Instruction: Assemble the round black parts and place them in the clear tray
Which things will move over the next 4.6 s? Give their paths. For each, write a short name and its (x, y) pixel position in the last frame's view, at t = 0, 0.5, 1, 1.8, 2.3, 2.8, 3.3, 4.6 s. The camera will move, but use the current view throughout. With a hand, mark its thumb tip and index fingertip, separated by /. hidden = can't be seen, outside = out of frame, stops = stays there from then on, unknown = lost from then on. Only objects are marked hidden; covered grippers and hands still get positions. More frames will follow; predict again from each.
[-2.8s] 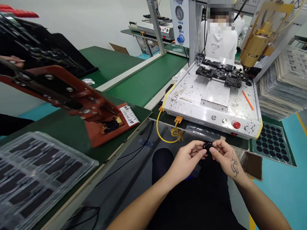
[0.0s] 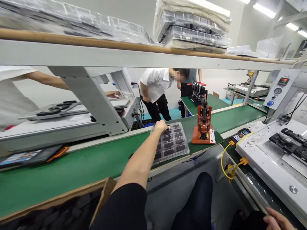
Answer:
round black part with metal centre: (167, 127) (233, 149) (304, 191) outside outside outside outside outside
round black part with metal centre: outside outside outside outside outside outside outside (275, 214)
left hand: (172, 123)/(169, 121) (231, 145)/(231, 147) (302, 191)/outside outside outside outside outside (269, 221)/(280, 218)

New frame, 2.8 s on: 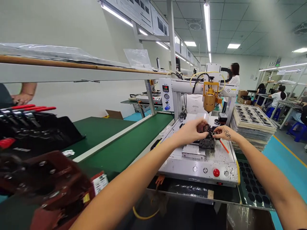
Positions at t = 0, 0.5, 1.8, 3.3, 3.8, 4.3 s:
round black part with metal centre: (214, 132) (213, 133) (213, 125) stops
round black part with metal centre: (203, 128) (189, 148) (198, 204) (194, 208) (198, 198) (193, 209)
glossy black disc cover: hidden hidden hidden hidden (216, 196) (209, 205)
left hand: (207, 134)/(208, 128) (190, 154)/(193, 145) (197, 215)/(202, 202) (194, 214)/(198, 200) (199, 206)/(201, 195) (199, 221)/(195, 203)
right hand: (212, 136)/(214, 134) (211, 135)/(212, 135) (206, 193)/(201, 192) (207, 201)/(203, 202) (218, 194)/(215, 190) (209, 200)/(212, 202)

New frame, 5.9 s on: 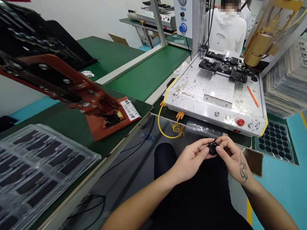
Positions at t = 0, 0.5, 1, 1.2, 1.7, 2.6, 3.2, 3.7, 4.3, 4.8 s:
round black part with metal centre: (213, 148) (213, 149) (212, 146) (211, 144) (210, 144) (204, 146) outside outside hidden hidden
round black part with metal centre: hidden hidden hidden hidden hidden hidden hidden outside (97, 122) (222, 125)
glossy black disc cover: (213, 148) (213, 149) (212, 146) (211, 144) (210, 144) (204, 146) outside outside hidden hidden
left hand: (212, 149)/(216, 140) (212, 151)/(216, 142) (210, 153)/(215, 138) (209, 150)/(210, 134) (210, 149)/(209, 143) (204, 153)/(205, 150) outside outside (94, 118)/(94, 120) (213, 128)/(221, 129)
right hand: (218, 147)/(219, 153) (217, 147)/(219, 152) (214, 149)/(213, 144) (214, 147)/(214, 147) (212, 146)/(211, 144) (205, 149)/(205, 145) (199, 149)/(199, 141) unknown

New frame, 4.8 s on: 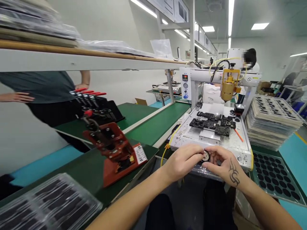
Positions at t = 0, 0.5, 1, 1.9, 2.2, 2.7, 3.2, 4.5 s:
round black part with metal centre: (229, 122) (229, 122) (228, 122) (211, 112) (200, 128) (209, 168) (207, 187) (204, 181)
round black part with metal centre: (205, 156) (250, 141) (269, 140) (228, 121) (228, 120) (226, 118) stops
left hand: (201, 159)/(206, 159) (226, 124)/(226, 120) (228, 127)/(226, 123) (211, 116)/(211, 111) (200, 133)/(201, 124) (207, 175)/(210, 166) (207, 194)/(211, 183) (202, 189)/(206, 180)
right hand: (202, 165)/(203, 153) (243, 146)/(245, 141) (260, 146)/(261, 141) (226, 125)/(227, 123) (226, 123)/(226, 124) (241, 137)/(242, 135) (223, 177)/(221, 178) (211, 187)/(207, 186)

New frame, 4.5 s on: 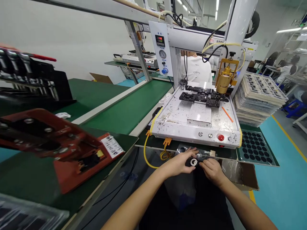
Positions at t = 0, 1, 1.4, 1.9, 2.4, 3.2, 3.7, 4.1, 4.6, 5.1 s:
round black part with metal centre: (194, 162) (193, 157) (197, 155) (197, 163) (197, 168) (199, 171) (200, 171) (200, 169) (198, 169) (196, 165)
glossy black disc cover: hidden hidden (213, 154) (210, 160) (209, 166) (199, 171) (199, 171) (200, 169) (198, 169) (195, 165)
left hand: (193, 169)/(196, 161) (192, 163)/(196, 155) (198, 159)/(199, 153) (201, 169)/(196, 158) (194, 167)/(198, 160) (197, 171)/(201, 162) (199, 171)/(202, 162) (200, 175)/(202, 164) (197, 176)/(197, 156) (196, 170)/(195, 166)
right hand: (201, 166)/(198, 166) (206, 158)/(201, 156) (215, 154)/(213, 154) (209, 159)/(210, 161) (210, 163)/(213, 169) (203, 168)/(207, 174) (203, 168)/(207, 173) (203, 169)/(206, 174) (199, 172)/(197, 171) (197, 166)/(196, 164)

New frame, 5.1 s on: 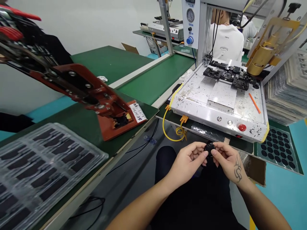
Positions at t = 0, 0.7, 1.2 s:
round black part with metal centre: (210, 148) (209, 150) (120, 146)
glossy black disc cover: (210, 148) (209, 150) (120, 146)
left hand: (210, 153)/(209, 149) (208, 152)/(207, 153) (113, 152)/(118, 144)
right hand: (212, 150)/(210, 147) (210, 151)/(209, 151) (207, 153)/(204, 142)

